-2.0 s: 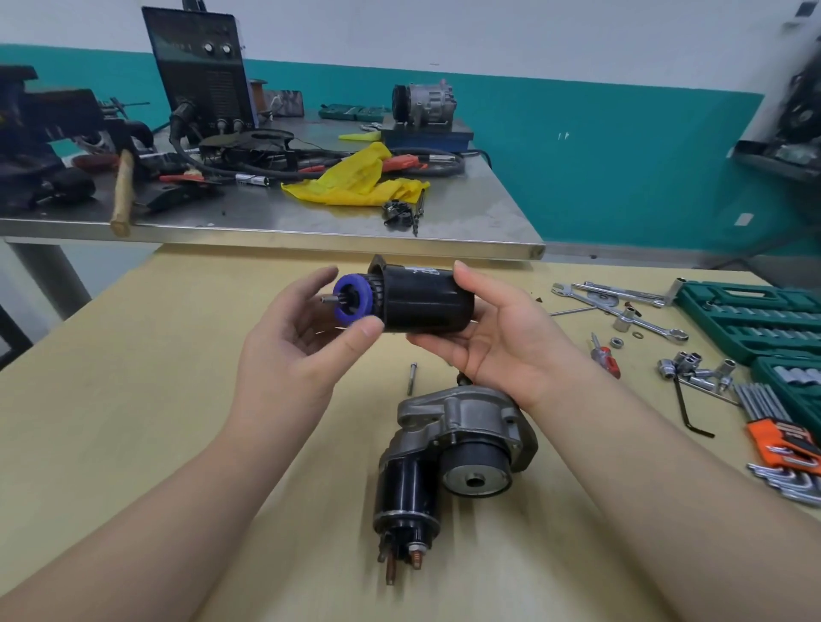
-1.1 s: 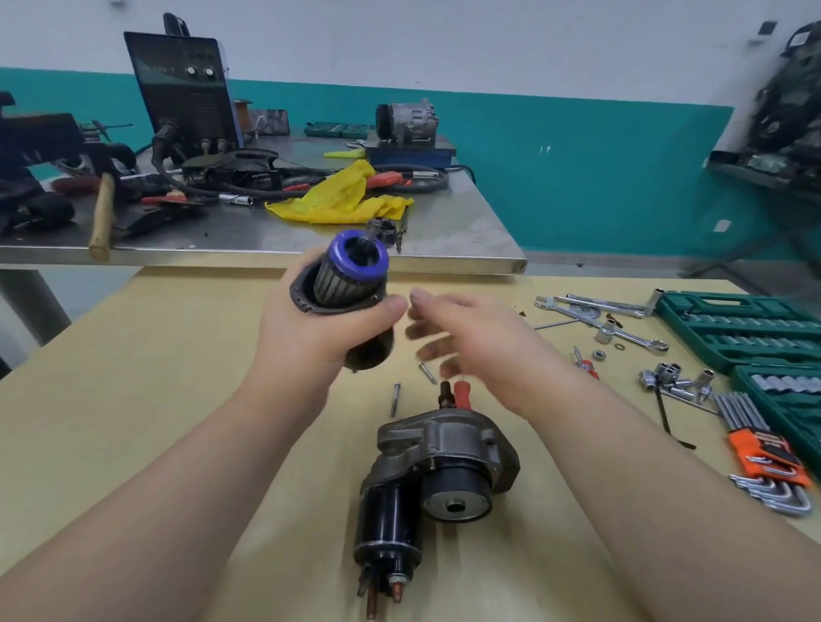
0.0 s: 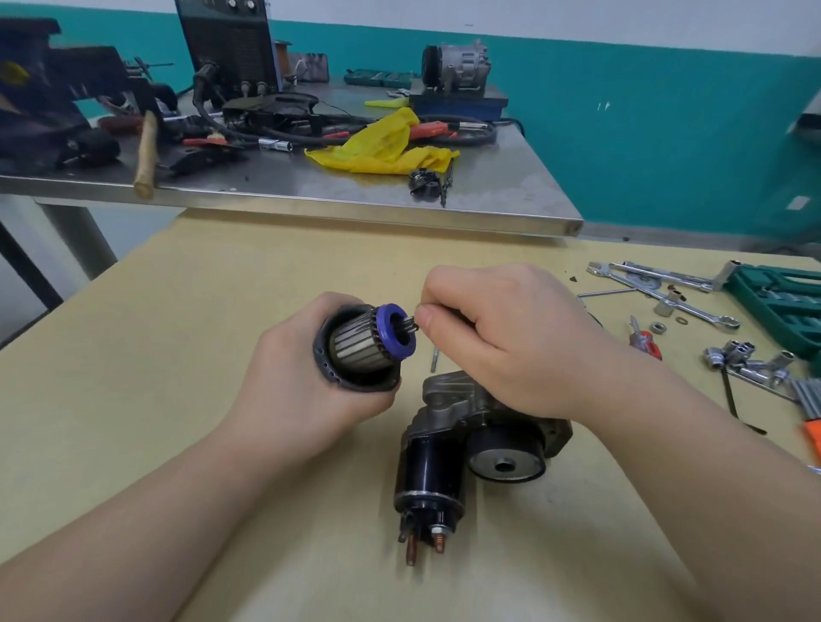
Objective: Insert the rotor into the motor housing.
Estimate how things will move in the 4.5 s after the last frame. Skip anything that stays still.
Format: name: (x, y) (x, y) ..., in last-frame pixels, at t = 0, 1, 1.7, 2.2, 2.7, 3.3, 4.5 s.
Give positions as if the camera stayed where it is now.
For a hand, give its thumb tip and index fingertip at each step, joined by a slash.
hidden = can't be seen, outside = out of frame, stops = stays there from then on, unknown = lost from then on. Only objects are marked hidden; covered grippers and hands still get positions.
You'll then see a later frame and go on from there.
black cylindrical motor housing: (349, 354) (378, 379) (378, 373) (364, 355) (356, 355) (335, 351) (348, 358)
rotor with blue ring: (372, 339) (387, 363) (397, 353) (378, 331) (349, 312) (332, 324) (349, 319)
left hand: (395, 383)/(377, 325) (414, 412)/(399, 349) (421, 404)/(404, 340) (415, 381)/(387, 328) (406, 371)/(374, 332) (385, 374)/(359, 340) (404, 370)/(377, 321)
right hand: (423, 304)/(440, 326) (410, 331)/(444, 345) (400, 288)/(461, 328) (378, 253)/(438, 292) (349, 236)/(396, 273) (329, 266)/(369, 290) (329, 228)/(391, 258)

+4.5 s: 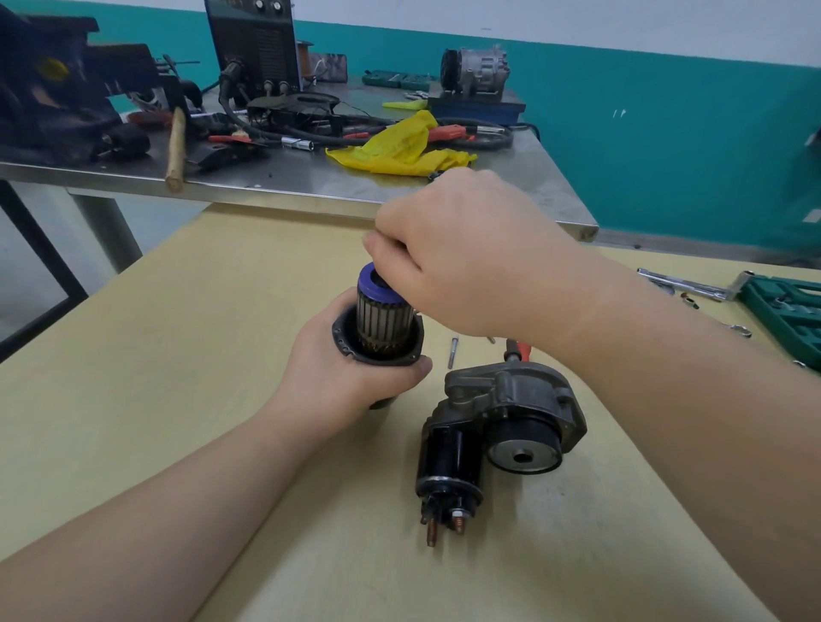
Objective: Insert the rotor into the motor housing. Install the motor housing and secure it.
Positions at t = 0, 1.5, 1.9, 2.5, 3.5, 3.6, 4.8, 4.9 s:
black cylindrical motor housing: (377, 349) (378, 350) (381, 346) (354, 306) (668, 305) (685, 308) (575, 332) (551, 342)
rotor with blue ring: (384, 312) (383, 351) (381, 347) hidden hidden hidden hidden hidden
gray starter drive housing with solenoid: (488, 426) (488, 426) (488, 426) (488, 426) (488, 426) (488, 426) (389, 323) (374, 322)
left hand: (429, 363)/(405, 316) (430, 391)/(422, 331) (430, 370)/(407, 317) (340, 285)/(361, 279) (608, 278)/(589, 272) (566, 320)/(532, 329) (347, 275)/(421, 303) (340, 278)/(425, 304)
right hand: (368, 227)/(426, 257) (382, 297)/(428, 325) (455, 207)/(500, 265) (477, 309)/(473, 308) (632, 325)/(626, 295) (661, 314)/(629, 305) (592, 344)/(531, 342) (569, 360)/(521, 355)

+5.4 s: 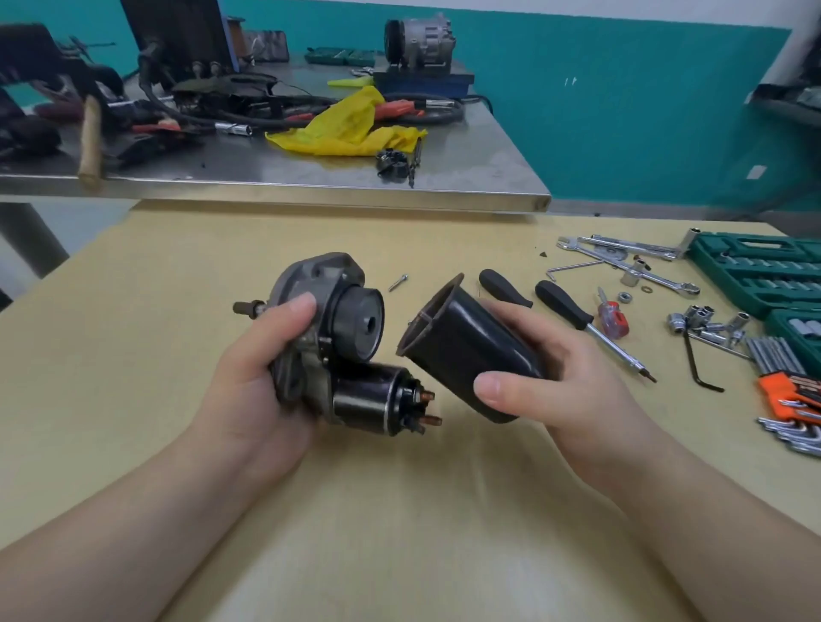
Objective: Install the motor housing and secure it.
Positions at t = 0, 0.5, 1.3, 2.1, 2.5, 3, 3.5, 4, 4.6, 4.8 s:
black cylindrical motor housing: (470, 351) (450, 366) (457, 348) (446, 362) (444, 363) (450, 372) stops
gray starter drive housing with solenoid: (336, 340) (344, 359) (354, 373) (351, 387) (347, 384) (345, 388) (341, 388) (346, 392) (338, 386) (336, 387)
left hand: (319, 308)/(350, 298) (350, 320)/(383, 315) (327, 293)/(408, 312) (341, 306)/(419, 329) (332, 304)/(414, 325) (331, 306)/(410, 326) (329, 303)/(409, 327) (340, 309)/(414, 330) (339, 309)/(413, 321) (334, 309)/(412, 322)
right hand: (481, 386)/(462, 305) (449, 415)/(452, 318) (487, 363)/(488, 302) (463, 384)/(477, 311) (450, 397)/(474, 312) (445, 422)/(465, 324) (445, 429)/(459, 324) (441, 426)/(460, 322) stops

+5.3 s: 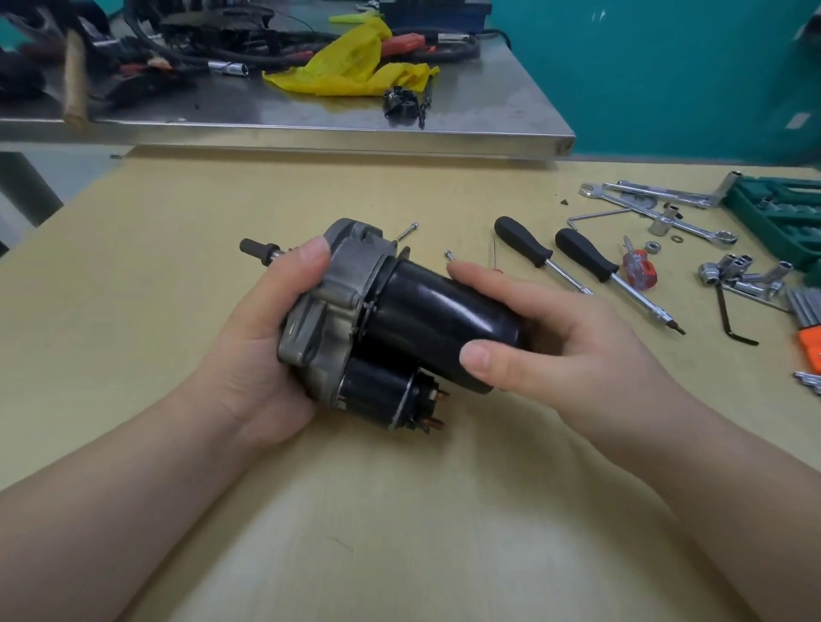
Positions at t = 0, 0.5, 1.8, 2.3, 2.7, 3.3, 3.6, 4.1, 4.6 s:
black cylindrical motor housing: (444, 324) (468, 361) (462, 358) (342, 336) (317, 305) (317, 299) (334, 305) stops
gray starter drive housing with solenoid: (336, 321) (361, 332) (368, 316) (330, 232) (292, 220) (286, 214) (308, 220) (311, 217) (300, 224)
silver bolt: hidden hidden hidden (419, 285) (419, 285) (419, 285) (419, 285) (412, 285) (305, 159)
left hand: (335, 241)/(393, 258) (371, 283)/(401, 280) (416, 311)/(420, 213) (398, 293)/(442, 157) (252, 240)/(275, 135) (287, 285)/(267, 212) (306, 293)/(279, 212) (310, 288)/(281, 199) (318, 287)/(287, 197)
right hand: (465, 365)/(449, 266) (446, 376)/(438, 317) (406, 415)/(421, 306) (287, 331)/(331, 228) (269, 295)/(299, 225) (431, 247)/(426, 233) (438, 270)/(424, 258) (426, 278)/(405, 268) (333, 128)/(311, 93)

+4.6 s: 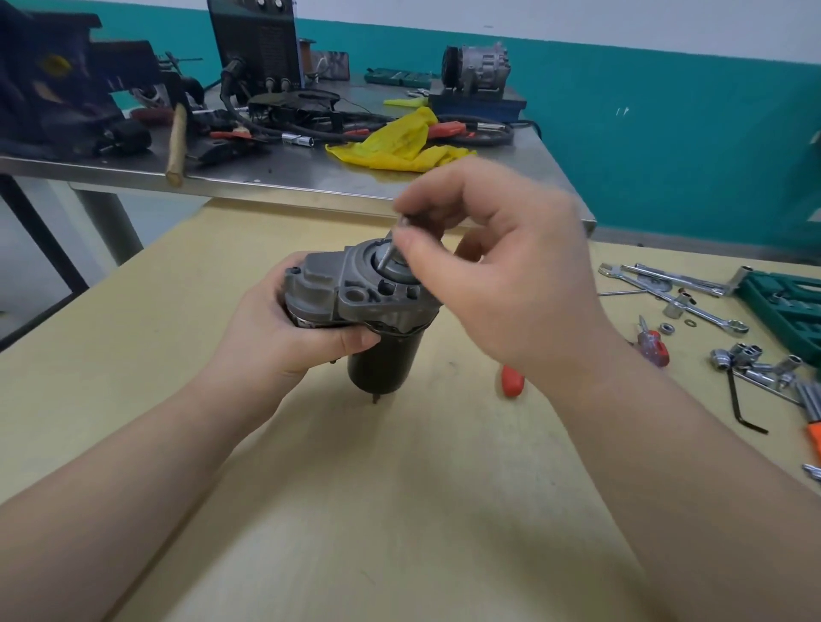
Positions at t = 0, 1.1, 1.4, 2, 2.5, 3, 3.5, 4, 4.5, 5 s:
gray starter drive housing with solenoid: (366, 289) (359, 287) (359, 289) (372, 283) (368, 282) (369, 285) (373, 284) (375, 283) (379, 284) (382, 281)
silver bolt: (389, 251) (383, 287) (383, 286) (380, 285) (373, 283) (374, 284) (380, 285) (383, 284) (388, 287) (395, 287)
black-handled bit driver: (627, 353) (627, 353) (627, 353) (627, 353) (627, 353) (627, 353) (627, 353) (624, 347) (580, 208) (502, 101)
right hand: (408, 228)/(398, 207) (399, 276)/(377, 267) (405, 263)/(378, 252) (477, 308)/(468, 296) (518, 278)/(506, 274) (544, 316)/(568, 323) (545, 309)/(570, 322) (602, 316)/(617, 315) (598, 160)/(594, 164) (512, 73)/(534, 54)

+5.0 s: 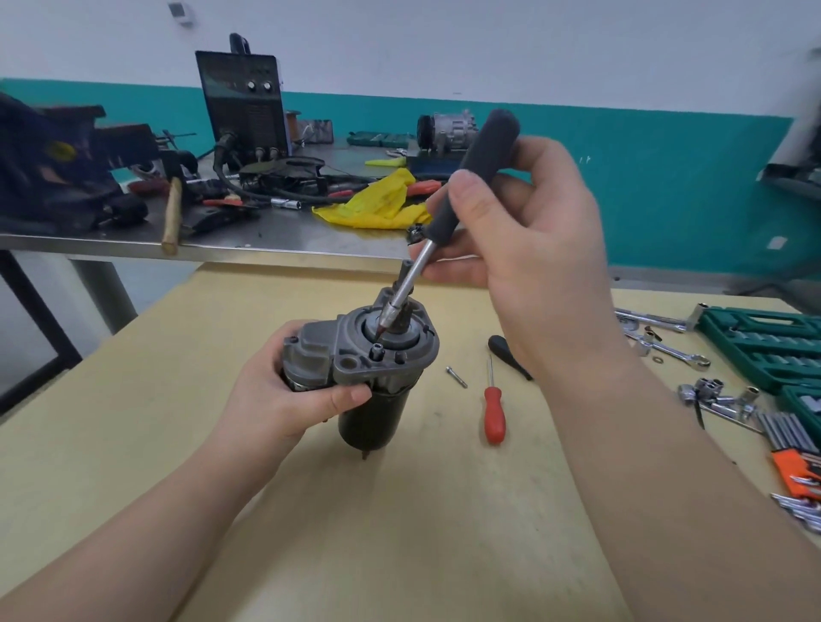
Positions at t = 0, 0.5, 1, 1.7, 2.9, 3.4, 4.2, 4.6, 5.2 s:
silver bolt: (376, 351) (378, 352) (380, 354) (377, 353) (397, 352) stops
black-handled bit driver: (443, 226) (449, 216) (440, 220) (424, 215) (450, 213) (454, 216) (455, 217) (459, 218) (451, 216)
left hand: (365, 398)/(344, 334) (363, 391)/(345, 336) (362, 390)/(348, 337) (368, 402)/(346, 333) (379, 408)/(356, 335) stops
right hand: (459, 182)/(476, 166) (469, 168)/(485, 150) (446, 176)/(469, 148) (454, 163)/(463, 67) (479, 155)/(480, 95) (470, 155)/(493, 92) (457, 153)/(493, 92) (456, 148)/(489, 94) (468, 155)/(493, 92)

